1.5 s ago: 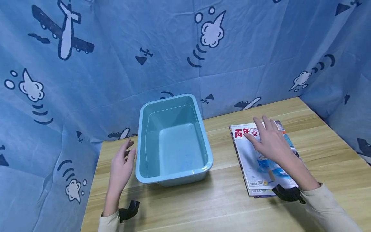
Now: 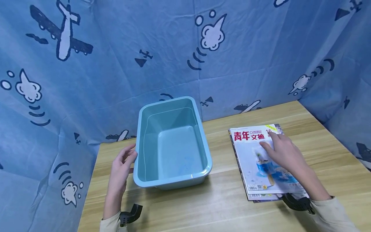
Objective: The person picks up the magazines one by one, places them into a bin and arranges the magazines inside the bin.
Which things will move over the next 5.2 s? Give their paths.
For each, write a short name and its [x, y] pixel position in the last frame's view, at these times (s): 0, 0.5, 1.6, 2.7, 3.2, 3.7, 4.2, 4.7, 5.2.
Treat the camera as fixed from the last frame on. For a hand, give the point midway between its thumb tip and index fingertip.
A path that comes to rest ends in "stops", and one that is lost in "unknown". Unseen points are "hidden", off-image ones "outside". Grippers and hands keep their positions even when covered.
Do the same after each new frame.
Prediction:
right hand: [271, 137] [275, 139] [287, 145] [290, 148] [291, 151] [290, 152] [292, 150] stops

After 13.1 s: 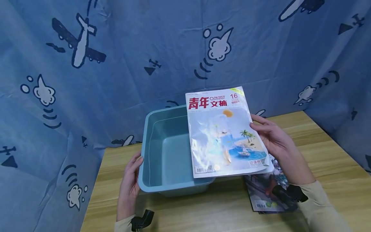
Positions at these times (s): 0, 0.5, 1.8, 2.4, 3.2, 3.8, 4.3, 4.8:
white magazine with red title and popsicle cover: [223, 131] [214, 133] [190, 138] [184, 139] [178, 142] [177, 142] [173, 142] [172, 142]
right hand: [256, 120] [244, 118] [222, 122] [214, 124] [208, 126] [205, 126] [201, 126] [200, 126]

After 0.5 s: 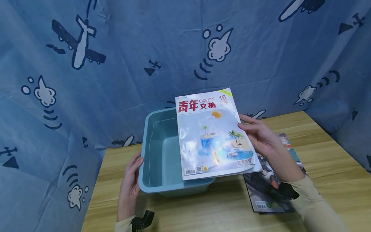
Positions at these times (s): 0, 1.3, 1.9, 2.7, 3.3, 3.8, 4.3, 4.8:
white magazine with red title and popsicle cover: [213, 133] [190, 139] [183, 140] [178, 143] [177, 142] [173, 142] stops
right hand: [244, 118] [222, 123] [214, 124] [208, 126] [205, 126] [201, 127] stops

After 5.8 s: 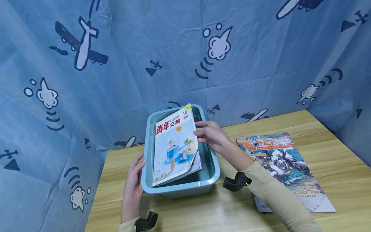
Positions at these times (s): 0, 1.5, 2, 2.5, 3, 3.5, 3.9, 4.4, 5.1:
white magazine with red title and popsicle cover: [174, 144] [178, 156] [187, 163] stops
right hand: [201, 127] [196, 132] [196, 131] [198, 130] [208, 130] [219, 131] [224, 133] [227, 135] [235, 136]

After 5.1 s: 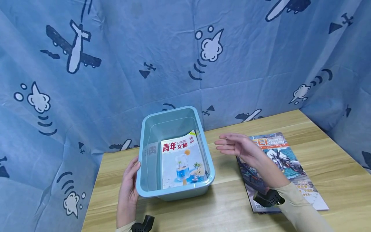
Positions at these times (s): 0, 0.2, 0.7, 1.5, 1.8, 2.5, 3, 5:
right hand: [230, 137] [231, 137] [238, 137] [255, 138] [260, 140] [270, 143] [278, 145] [312, 151]

